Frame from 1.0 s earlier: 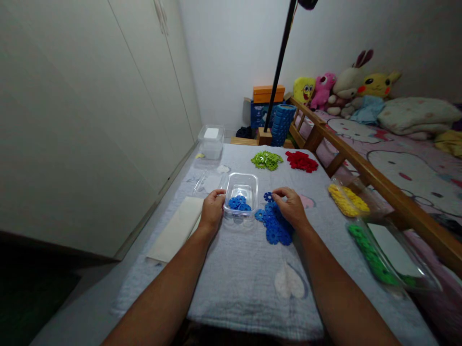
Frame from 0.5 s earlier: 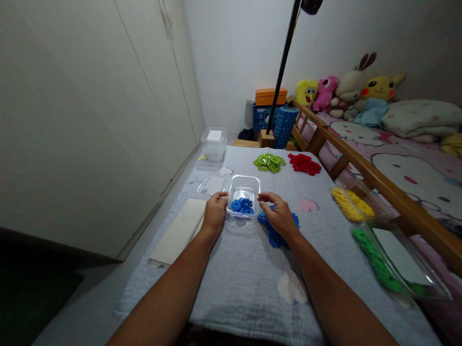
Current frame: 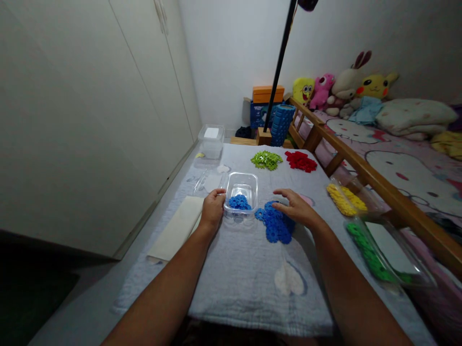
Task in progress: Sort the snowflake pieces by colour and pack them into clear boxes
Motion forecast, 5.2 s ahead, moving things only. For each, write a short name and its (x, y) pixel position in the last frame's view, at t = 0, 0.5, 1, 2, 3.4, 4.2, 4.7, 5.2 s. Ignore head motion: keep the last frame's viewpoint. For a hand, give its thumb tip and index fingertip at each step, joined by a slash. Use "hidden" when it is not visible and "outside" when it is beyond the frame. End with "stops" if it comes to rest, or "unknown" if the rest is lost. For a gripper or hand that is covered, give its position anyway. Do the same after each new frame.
pile of blue snowflake pieces: (276, 222) (270, 215) (269, 207) stops
blue snowflake piece: hidden hidden hidden hidden hidden hidden (283, 200) (254, 194)
right hand: (272, 205)/(270, 194) (263, 228)/(264, 209) (258, 215)/(261, 205) (254, 195)/(252, 197) (281, 217)/(282, 206) (285, 216)/(288, 213) (285, 198)/(289, 200) (258, 198)/(261, 202)

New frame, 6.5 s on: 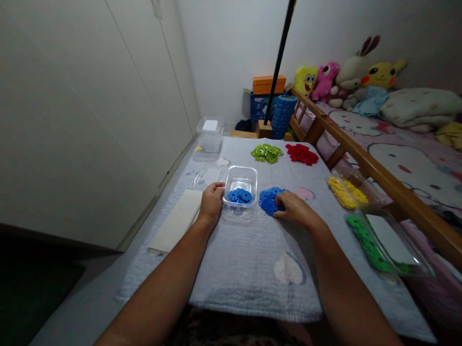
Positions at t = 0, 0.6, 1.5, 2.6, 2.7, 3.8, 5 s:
blue snowflake piece: hidden hidden hidden (260, 187) (250, 184) hidden hidden
right hand: (275, 213)/(277, 208) (274, 194)/(275, 197) (271, 199)/(271, 197) (266, 188)/(265, 190) (256, 186)/(254, 188) (276, 210)/(276, 202) (259, 185)/(256, 187)

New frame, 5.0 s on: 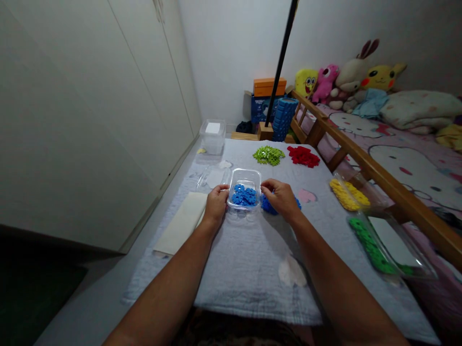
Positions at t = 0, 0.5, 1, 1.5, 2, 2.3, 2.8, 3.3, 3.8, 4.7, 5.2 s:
blue snowflake piece: hidden (290, 214) (289, 212) (258, 190) hidden hidden hidden hidden hidden hidden hidden
blue snowflake piece: hidden hidden hidden hidden hidden (290, 211) (289, 211) (259, 187) hidden hidden hidden
blue snowflake piece: hidden hidden hidden hidden hidden hidden hidden hidden hidden (284, 205) (281, 196)
right hand: (262, 188)/(260, 190) (290, 215)/(292, 210) (291, 212)/(293, 211) (263, 190)/(265, 191) (274, 189)/(273, 190) (290, 208)/(292, 207) (289, 213)/(291, 212) (265, 189)/(265, 191) (268, 185)/(266, 186) (284, 210)/(285, 205) (284, 197)/(284, 199)

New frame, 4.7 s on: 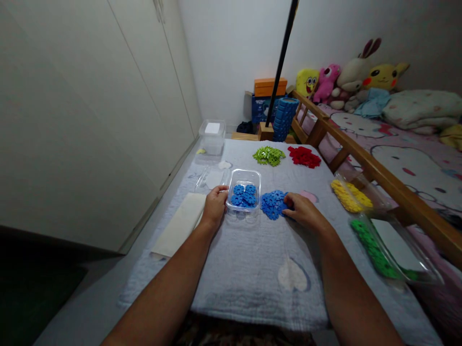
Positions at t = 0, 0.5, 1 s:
blue snowflake piece: (284, 207) (281, 197) (246, 181)
right hand: (284, 211)/(285, 206) (284, 199)/(284, 201) (252, 184)/(250, 185)

